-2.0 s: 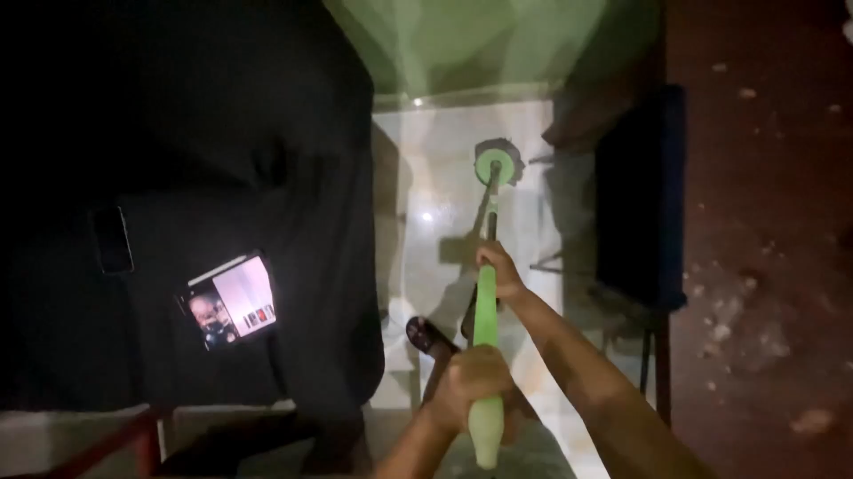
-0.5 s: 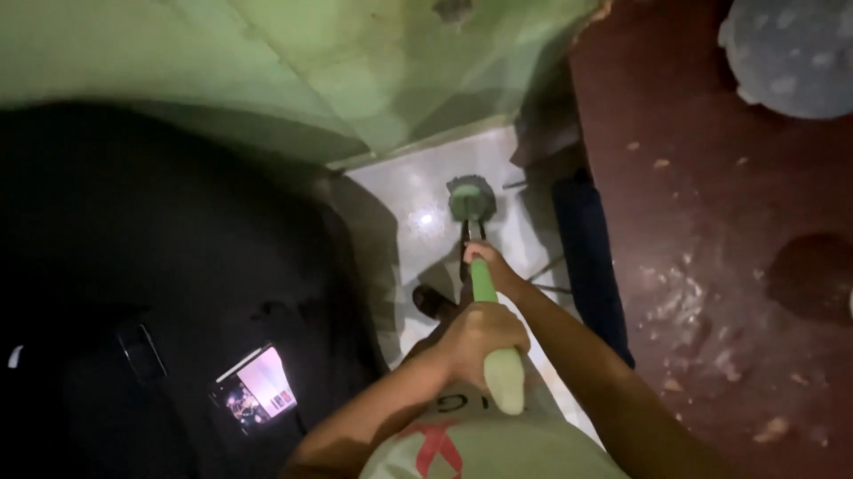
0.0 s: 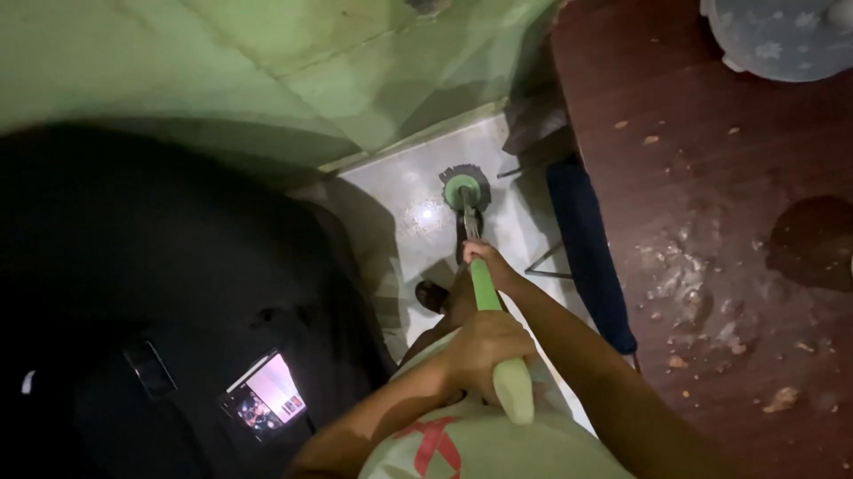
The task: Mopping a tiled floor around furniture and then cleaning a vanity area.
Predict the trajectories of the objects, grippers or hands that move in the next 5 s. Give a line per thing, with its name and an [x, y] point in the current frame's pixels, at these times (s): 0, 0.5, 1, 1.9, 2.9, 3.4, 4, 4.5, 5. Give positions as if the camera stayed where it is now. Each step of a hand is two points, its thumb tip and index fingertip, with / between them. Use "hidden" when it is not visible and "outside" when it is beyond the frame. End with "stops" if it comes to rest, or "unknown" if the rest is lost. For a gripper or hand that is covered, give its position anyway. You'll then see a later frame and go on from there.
green-handled spin mop: [477, 261] [499, 189] [477, 225] [457, 243] [539, 305] [438, 384] [544, 331] [458, 374] [522, 344]
left hand: [535, 390]/[520, 365] [575, 269]/[554, 248] [532, 331]/[522, 308] [504, 357]/[485, 346] [613, 445]/[605, 429] outside/[522, 473] [587, 472]/[581, 459] outside/[566, 473] outside/[617, 460]
right hand: [467, 259]/[470, 262] [506, 251]/[491, 234] [468, 223]/[469, 233] [453, 240]/[457, 245] [517, 282]/[518, 287] [435, 368]/[427, 361] [536, 311]/[534, 307] [451, 366]/[439, 352] [513, 327]/[512, 335]

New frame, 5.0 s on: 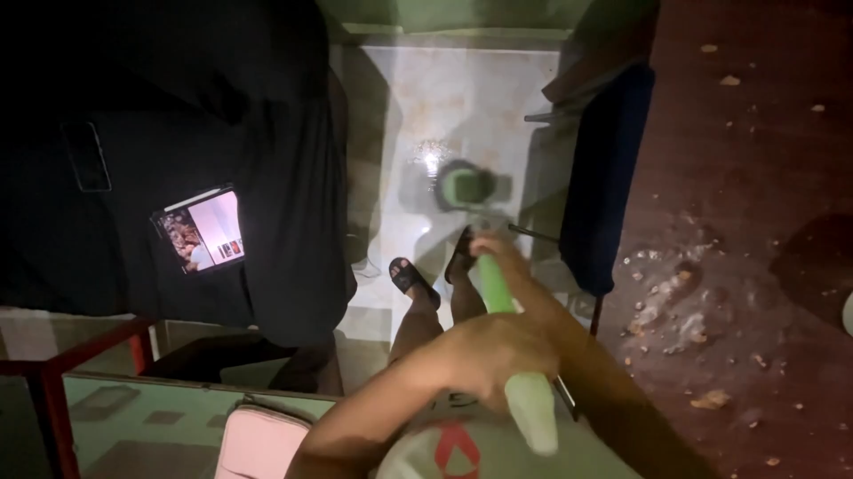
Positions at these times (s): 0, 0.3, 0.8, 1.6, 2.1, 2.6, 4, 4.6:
green-handled spin mop: [485, 255] [522, 246] [354, 297] [473, 357] [394, 376] [517, 382] [504, 422] [401, 446]
left hand: [519, 405]/[539, 373] [513, 373]/[515, 352] [386, 447]/[395, 415] outside outside outside outside outside
right hand: [480, 249]/[475, 257] [519, 242]/[517, 244] [359, 282]/[355, 263] [475, 313]/[472, 313] [383, 349]/[385, 353] [510, 349]/[510, 350] [511, 382]/[508, 382] [392, 403]/[391, 401]

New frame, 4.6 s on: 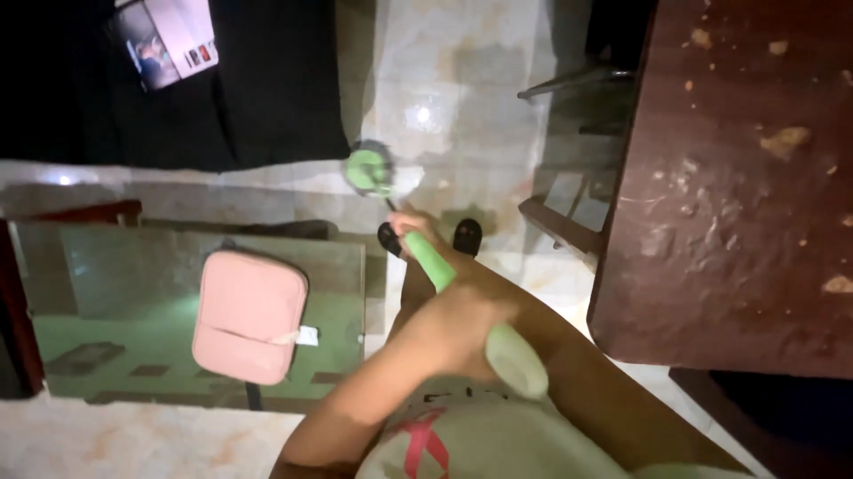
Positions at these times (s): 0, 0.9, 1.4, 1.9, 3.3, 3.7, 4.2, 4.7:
green-handled spin mop: [409, 234] [476, 252] [228, 267] [369, 271] [478, 331] [408, 358] [489, 350] [394, 366]
left hand: [489, 375]/[504, 334] [465, 389]/[463, 369] [297, 369]/[307, 341] [313, 415]/[324, 384] outside/[493, 478] outside/[495, 473] outside outside
right hand: [396, 223]/[394, 225] [483, 237]/[482, 239] [252, 259]/[258, 252] [396, 267]/[400, 262] [471, 308]/[476, 309] [398, 333]/[407, 333] [479, 329]/[486, 326] [393, 337]/[395, 334]

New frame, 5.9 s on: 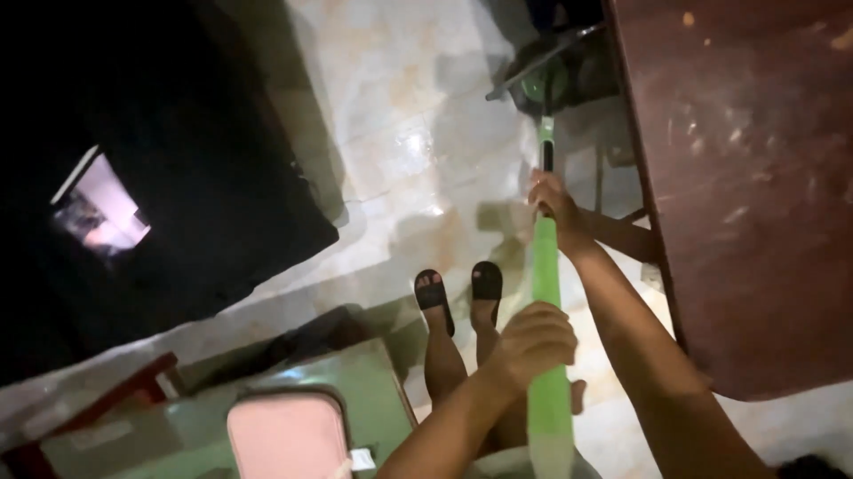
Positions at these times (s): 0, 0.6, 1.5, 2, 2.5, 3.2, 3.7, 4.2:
green-handled spin mop: [545, 213] [553, 223] [549, 196] [550, 107] [527, 146] [548, 118] [528, 154] [499, 208]
left hand: [584, 369]/[570, 358] [543, 281]/[560, 247] [526, 202]/[517, 160] [521, 172]/[515, 133] [512, 150]/[511, 110] [502, 157]/[507, 125] [547, 177]/[544, 133] [520, 179]/[512, 132]
right hand: [532, 197]/[525, 192] [541, 275]/[554, 252] [538, 259]/[555, 243] [542, 118]/[551, 99] [539, 161]/[541, 149] [538, 132]/[549, 127] unknown

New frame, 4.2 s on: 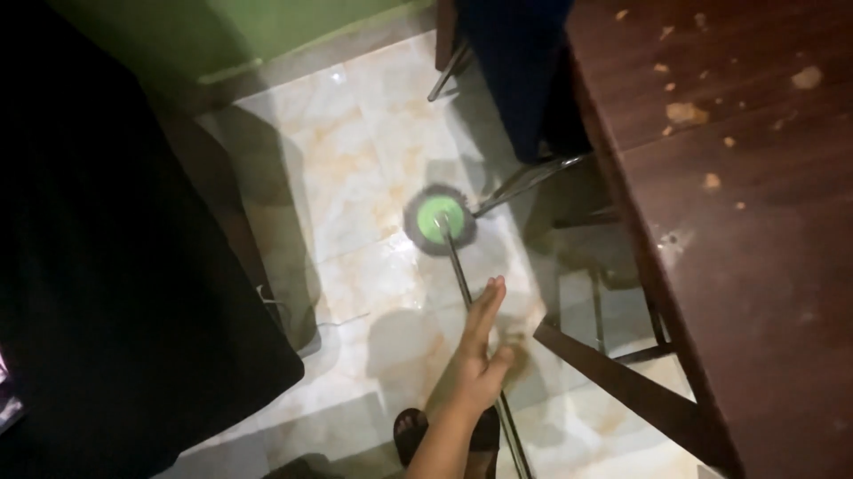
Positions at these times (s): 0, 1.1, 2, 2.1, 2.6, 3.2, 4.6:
green-handled spin mop: [490, 366] [479, 245] [493, 174] [491, 181] [432, 284] [418, 367] [535, 316]
left hand: [516, 345]/[503, 288] [479, 310]/[461, 295] [504, 250]/[489, 221] [503, 264]/[493, 249] [443, 428]/[424, 394] outside/[398, 454] [526, 394]/[523, 360]
right hand: [457, 432]/[486, 396] [469, 284]/[485, 261] [484, 184]/[496, 158] [485, 192]/[491, 166] [424, 326]/[421, 303] [400, 381]/[397, 376] [516, 349]/[521, 340]

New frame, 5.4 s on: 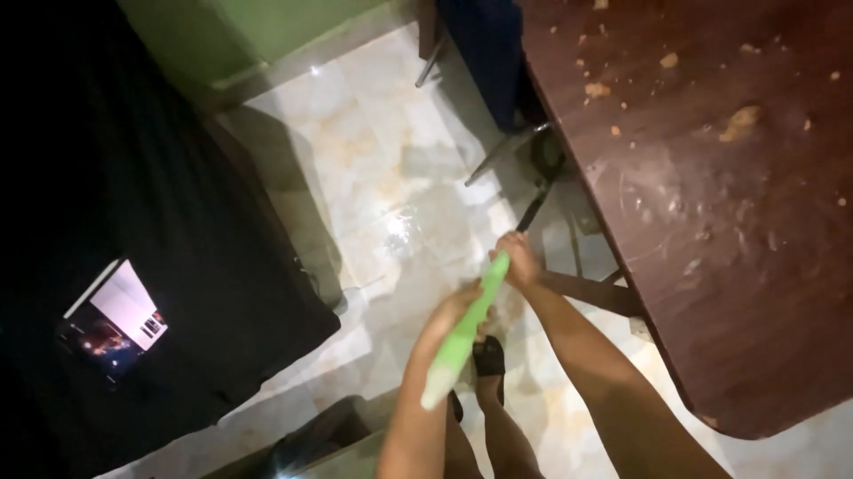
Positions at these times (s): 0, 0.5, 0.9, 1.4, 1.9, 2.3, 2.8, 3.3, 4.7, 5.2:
green-handled spin mop: [512, 246] [467, 297] [453, 334] [553, 272] [537, 269] [554, 265] [457, 301] [549, 248] [414, 332] [484, 319]
left hand: [480, 291]/[487, 281] [419, 389]/[449, 379] [306, 461]/[390, 459] [432, 319]/[466, 317] [488, 339]/[485, 325] [491, 268]/[486, 235] [492, 257]/[492, 230] [493, 265]/[488, 238] [494, 282]/[489, 251] [427, 399]/[413, 365]
right hand: [490, 252]/[498, 252] [442, 334]/[449, 326] [427, 334]/[432, 334] [523, 279]/[527, 275] [512, 289]/[511, 275] [522, 275]/[528, 268] [489, 271]/[502, 259] [513, 275]/[516, 271] [372, 362]/[366, 353] [466, 342]/[459, 334]

